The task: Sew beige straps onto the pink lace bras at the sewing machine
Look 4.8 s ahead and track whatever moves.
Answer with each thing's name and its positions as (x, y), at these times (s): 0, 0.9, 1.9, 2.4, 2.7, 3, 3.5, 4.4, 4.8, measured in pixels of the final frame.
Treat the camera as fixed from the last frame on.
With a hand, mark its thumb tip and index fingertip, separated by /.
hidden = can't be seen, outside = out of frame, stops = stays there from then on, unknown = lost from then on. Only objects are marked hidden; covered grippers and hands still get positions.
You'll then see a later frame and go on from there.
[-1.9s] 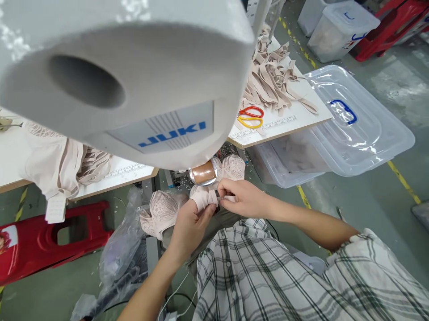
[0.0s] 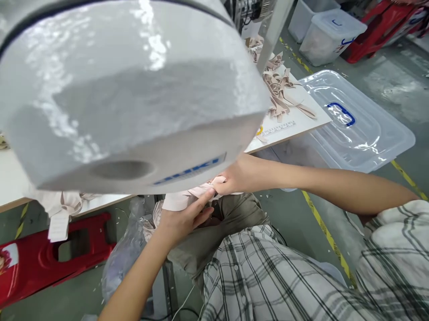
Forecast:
pink lace bra: (191, 196) (191, 202) hidden hidden hidden hidden hidden (242, 203) (233, 210)
left hand: (208, 207)/(214, 191) (211, 206)/(211, 185) (212, 203)/(203, 180) (210, 199)/(200, 181) (212, 199)/(200, 180) (213, 200)/(201, 179) (212, 201)/(200, 181) (249, 237)/(233, 206) (235, 222)/(235, 223)
right hand: (217, 183)/(226, 188) (226, 183)/(214, 188) unknown

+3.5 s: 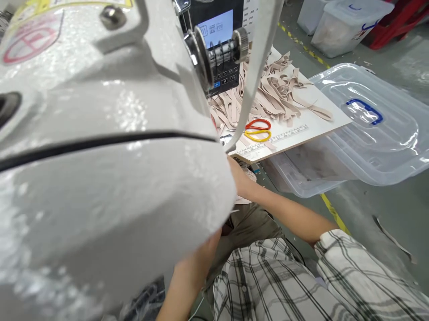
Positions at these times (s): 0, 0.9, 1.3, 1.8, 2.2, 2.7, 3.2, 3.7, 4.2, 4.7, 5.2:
pink lace bra: hidden (246, 225) (236, 231) (216, 231) (214, 227) (224, 227) (210, 232) (206, 235) (200, 239) (196, 236) (196, 237)
red and yellow scissors: (254, 131) (254, 131) (254, 131) (254, 131) (254, 131) (254, 131) (250, 173) (243, 233) (247, 234) (229, 234) (250, 223)
left hand: (215, 220)/(203, 198) (255, 261)/(237, 225) (238, 247)/(239, 246) (220, 228)/(221, 241) (215, 230)/(220, 240) (218, 223)/(214, 237) (201, 231)/(205, 233) (202, 229)/(208, 239) (191, 233)/(198, 238) (194, 230)/(197, 239) (187, 232)/(189, 244)
right hand: (203, 172)/(201, 165) (249, 227)/(257, 234) (239, 251)/(244, 255) (227, 228)/(222, 219) (221, 229)/(216, 223) (224, 226)/(222, 224) (255, 148)/(255, 143) (246, 247)/(240, 234) (252, 249)/(240, 233) (229, 245)/(222, 228) (245, 229)/(239, 219)

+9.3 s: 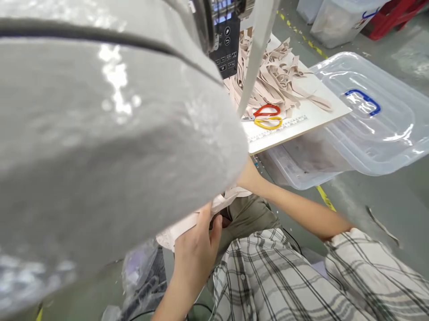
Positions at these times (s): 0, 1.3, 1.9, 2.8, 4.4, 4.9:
pink lace bra: (204, 212) (214, 206) (259, 218) (221, 236) (226, 190) (210, 194)
left hand: (213, 215)/(208, 193) (229, 218)/(202, 194) (254, 251)/(249, 224) (220, 251)/(226, 266) (173, 216)/(170, 201) unknown
right hand: (213, 161)/(211, 156) (231, 183)/(230, 174) (255, 212)/(252, 216) (237, 241)/(236, 238) unknown

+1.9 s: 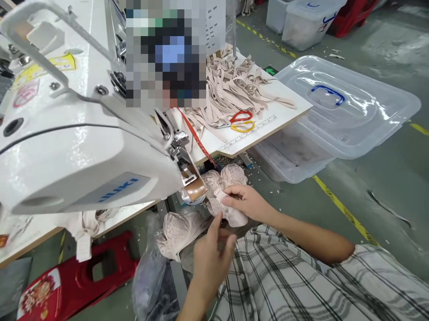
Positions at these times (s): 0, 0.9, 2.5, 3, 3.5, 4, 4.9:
pink lace bra: (227, 205) (184, 230) (201, 199) (192, 203) (185, 206) (181, 211) (178, 211)
stack of pink lace bras: (230, 177) (230, 177) (230, 177) (230, 177) (218, 176) (215, 181) (208, 184)
left hand: (228, 234)/(221, 212) (197, 237)/(201, 247) (169, 222)/(165, 208) unknown
right hand: (221, 200)/(222, 204) (210, 226)/(212, 225) unknown

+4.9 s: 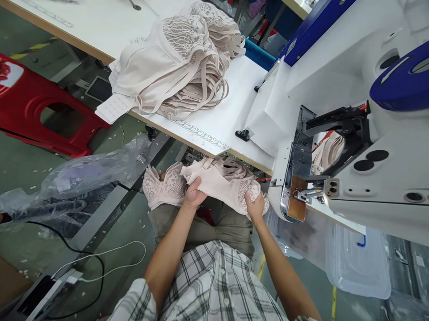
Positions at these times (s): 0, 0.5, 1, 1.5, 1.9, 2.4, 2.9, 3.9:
pink lace bra: (227, 185) (225, 186) (226, 187) (227, 191) (229, 190) (244, 192) (297, 219) hidden
stack of pink lace bras: (231, 179) (229, 180) (229, 181) (229, 184) (230, 184) (242, 196) (295, 223) (295, 223)
pink lace bra: (165, 185) (165, 185) (165, 185) (165, 185) (165, 185) (174, 188) (229, 249) (272, 235)
left hand: (201, 175)/(206, 167) (205, 179)/(207, 167) (206, 183)/(208, 169) (206, 182)/(209, 172) (209, 180)/(213, 173) (155, 184)/(151, 182) (271, 246)/(258, 246) (331, 251)/(319, 242)
right hand: (245, 192)/(252, 186) (246, 191)/(252, 186) (246, 192)/(252, 187) (247, 193)/(253, 187) (248, 192)/(254, 187) (247, 192)/(251, 188) (278, 286)/(264, 267) (361, 186)/(349, 190)

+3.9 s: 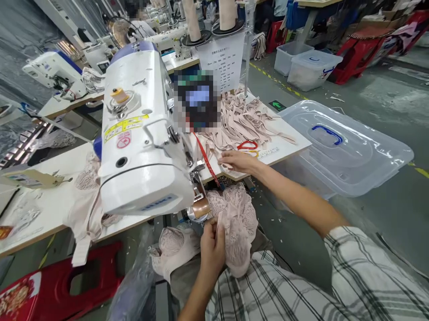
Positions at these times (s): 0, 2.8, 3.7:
pink lace bra: (235, 227) (209, 231) (209, 226)
beige strap: (223, 163) hidden (203, 196)
left hand: (220, 223)/(221, 219) (194, 215)/(198, 207) (191, 216)/(196, 211)
right hand: (217, 161)/(220, 165) (192, 188)/(196, 186) (195, 186)/(196, 184)

